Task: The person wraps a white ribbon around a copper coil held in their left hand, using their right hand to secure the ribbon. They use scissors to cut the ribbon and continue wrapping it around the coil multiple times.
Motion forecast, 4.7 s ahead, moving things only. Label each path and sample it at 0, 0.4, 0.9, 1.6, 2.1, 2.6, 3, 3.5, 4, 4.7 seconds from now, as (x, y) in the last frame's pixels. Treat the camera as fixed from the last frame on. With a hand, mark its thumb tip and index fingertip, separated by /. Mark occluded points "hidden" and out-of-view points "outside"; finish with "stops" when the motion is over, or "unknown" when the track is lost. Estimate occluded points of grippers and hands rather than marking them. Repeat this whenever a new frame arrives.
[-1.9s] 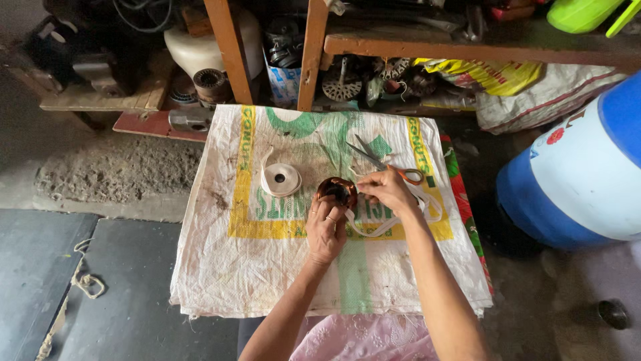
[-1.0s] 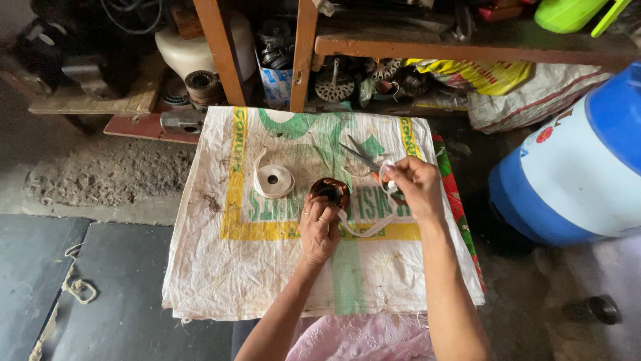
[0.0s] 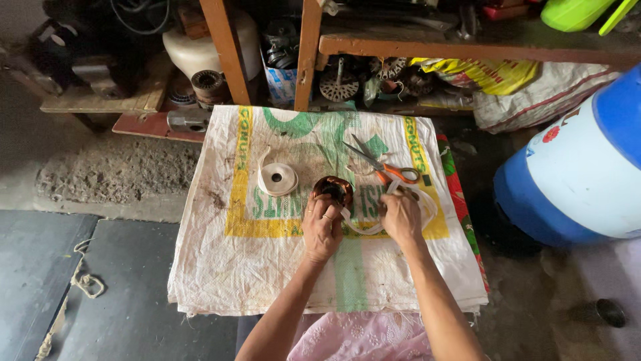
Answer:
white ribbon strip: (413, 201) (414, 203) (388, 217) (395, 205) (402, 207) (402, 207) (403, 206) (403, 208) (396, 208) (369, 228)
right hand: (383, 207)/(383, 201) (385, 214)/(383, 211) (419, 180)/(421, 183) (359, 207)/(359, 209) (363, 205)/(364, 203) (354, 215)/(352, 195) (356, 218)/(354, 204) (353, 225)/(354, 222) (360, 212)/(361, 215) (372, 238)/(372, 239)

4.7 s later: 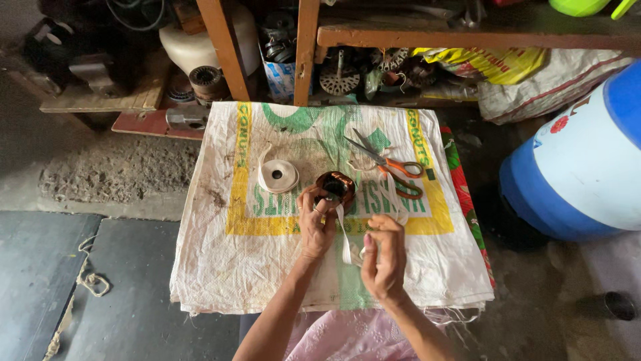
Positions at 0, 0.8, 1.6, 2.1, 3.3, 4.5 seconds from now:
white ribbon strip: (371, 226) (382, 217) (386, 217) (388, 216) (386, 218) (383, 210)
right hand: (374, 236)/(374, 237) (347, 217)/(350, 216) (352, 221)/(351, 216) (349, 214)/(353, 213) (347, 223)/(345, 219) (352, 216)/(350, 211)

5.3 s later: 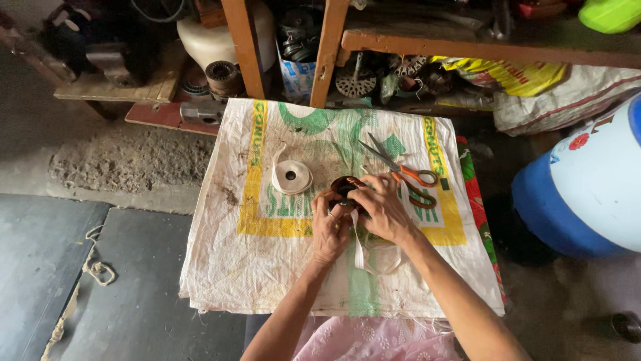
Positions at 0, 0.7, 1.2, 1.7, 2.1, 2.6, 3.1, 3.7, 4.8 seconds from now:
white ribbon strip: (373, 256) (375, 257) (372, 253) (364, 218) (387, 193) (369, 237) (367, 239) (369, 186) (363, 228)
right hand: (360, 212)/(351, 192) (360, 204)/(354, 197) (352, 192)/(343, 187) (380, 145)/(384, 148) (493, 116)/(508, 115) (369, 216)/(372, 201) (360, 196)/(362, 196) (396, 117)/(400, 119) (350, 187)/(352, 184)

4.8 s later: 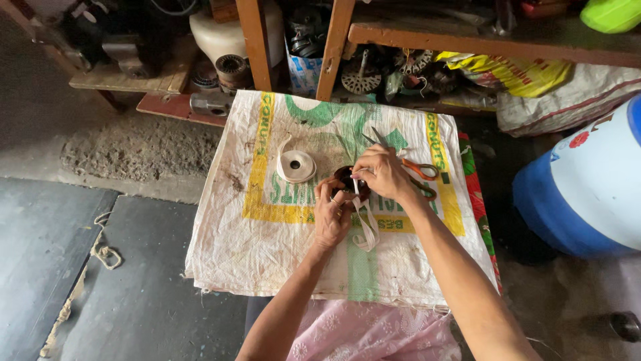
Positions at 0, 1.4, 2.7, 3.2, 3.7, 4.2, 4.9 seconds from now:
white ribbon strip: (364, 216) (381, 169) (370, 182) (371, 178) (374, 174) (368, 199) (364, 170)
right hand: (353, 176)/(355, 173) (359, 219)/(362, 213) (359, 240)/(362, 252) (373, 218)/(371, 232) (355, 184)/(368, 191) (348, 176)/(360, 176) (374, 140)/(376, 146)

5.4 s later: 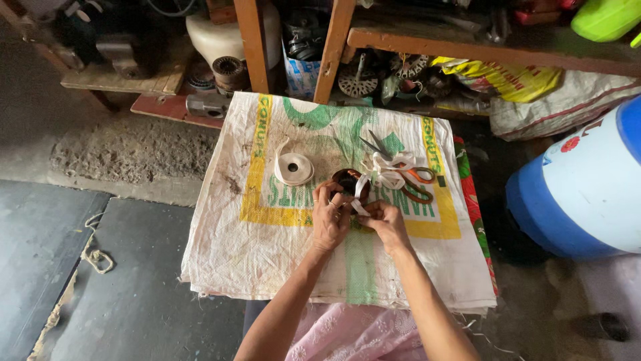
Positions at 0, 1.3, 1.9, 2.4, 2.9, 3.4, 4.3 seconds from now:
white ribbon strip: (375, 179) (376, 177) (375, 179) (377, 176) (376, 179) (370, 179) (353, 177)
right hand: (361, 219)/(365, 209) (363, 218)/(362, 215) (361, 232)/(357, 228) (375, 207)/(373, 206) (363, 193)/(359, 192) (345, 177)/(349, 176) (354, 147)/(359, 150)

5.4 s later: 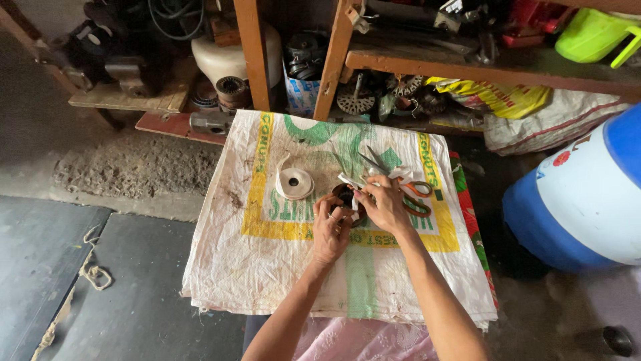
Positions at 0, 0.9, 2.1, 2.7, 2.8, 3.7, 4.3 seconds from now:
white ribbon strip: (355, 188) (374, 187) (374, 187) (377, 186) (378, 186) (384, 184) (386, 186)
right hand: (355, 196)/(363, 193) (347, 201)/(354, 199) (348, 204)/(352, 200) (351, 198)/(355, 199) (348, 198)/(356, 197) stops

